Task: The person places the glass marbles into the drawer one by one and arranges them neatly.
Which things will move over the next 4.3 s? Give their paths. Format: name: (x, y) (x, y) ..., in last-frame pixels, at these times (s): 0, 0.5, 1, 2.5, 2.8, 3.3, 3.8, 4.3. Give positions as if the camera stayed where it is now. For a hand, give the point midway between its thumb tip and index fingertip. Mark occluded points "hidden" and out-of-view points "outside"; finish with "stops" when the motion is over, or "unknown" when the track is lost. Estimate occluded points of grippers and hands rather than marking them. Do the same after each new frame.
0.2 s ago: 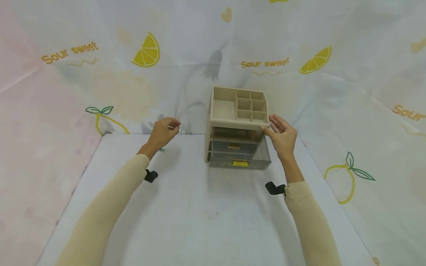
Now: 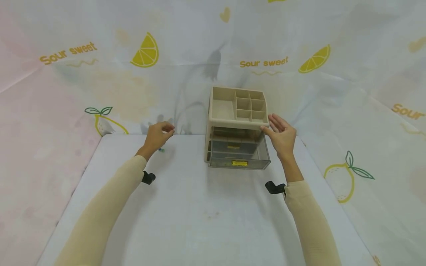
light blue glass marble: hidden hidden (160, 148) (161, 144) (165, 140) (179, 133) (198, 132) (211, 136)
left hand: (170, 131) (157, 143) (156, 148) (156, 145) (161, 140) (175, 134) (192, 133) (205, 139)

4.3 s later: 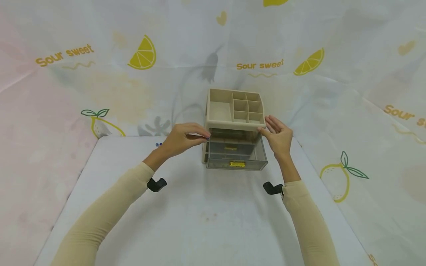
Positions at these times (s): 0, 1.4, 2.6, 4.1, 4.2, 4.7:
left hand: (203, 140) (212, 153) (226, 154) (160, 146) (159, 147) (159, 151)

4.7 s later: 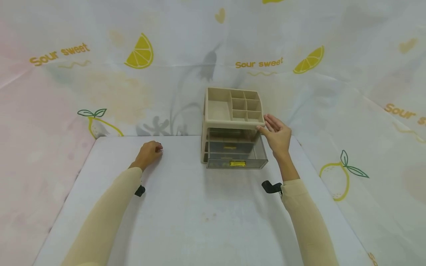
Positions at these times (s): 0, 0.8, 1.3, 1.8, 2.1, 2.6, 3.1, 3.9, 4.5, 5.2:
green glass marble: hidden hidden hidden hidden hidden (171, 146) (186, 140) (208, 137) (226, 143) (240, 153)
left hand: (157, 151) (155, 151) (158, 152) (155, 152) (158, 153) (167, 146) (181, 139) (202, 136) (221, 143) (233, 156)

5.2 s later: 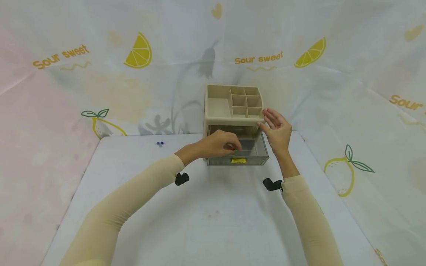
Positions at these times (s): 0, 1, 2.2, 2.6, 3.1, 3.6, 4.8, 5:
left hand: (233, 153) (237, 158) (233, 140) (213, 130) (177, 123) (160, 133) (159, 150) (158, 150)

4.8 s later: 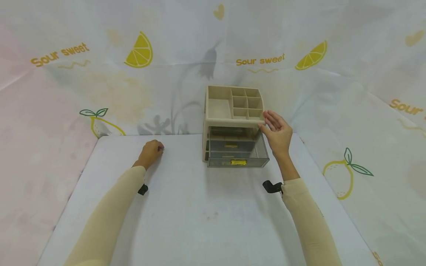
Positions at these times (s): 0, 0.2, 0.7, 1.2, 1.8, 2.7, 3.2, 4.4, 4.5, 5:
clear glass marble: hidden hidden hidden (167, 146) (177, 140) (193, 135) (200, 134) (227, 137) (230, 138) (240, 149)
left hand: (158, 150) (158, 150) (157, 149) (162, 146) (173, 140) (189, 135) (195, 135) (223, 138) (226, 139) (236, 151)

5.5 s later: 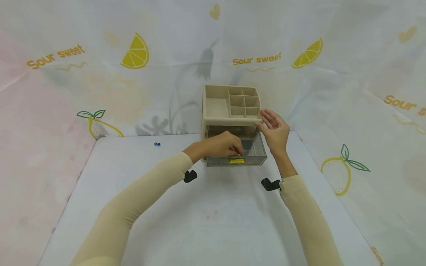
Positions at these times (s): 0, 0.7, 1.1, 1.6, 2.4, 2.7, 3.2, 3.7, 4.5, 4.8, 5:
left hand: (237, 156) (237, 159) (238, 159) (240, 149) (203, 128) (183, 126) (164, 130) (158, 142) (162, 150) stops

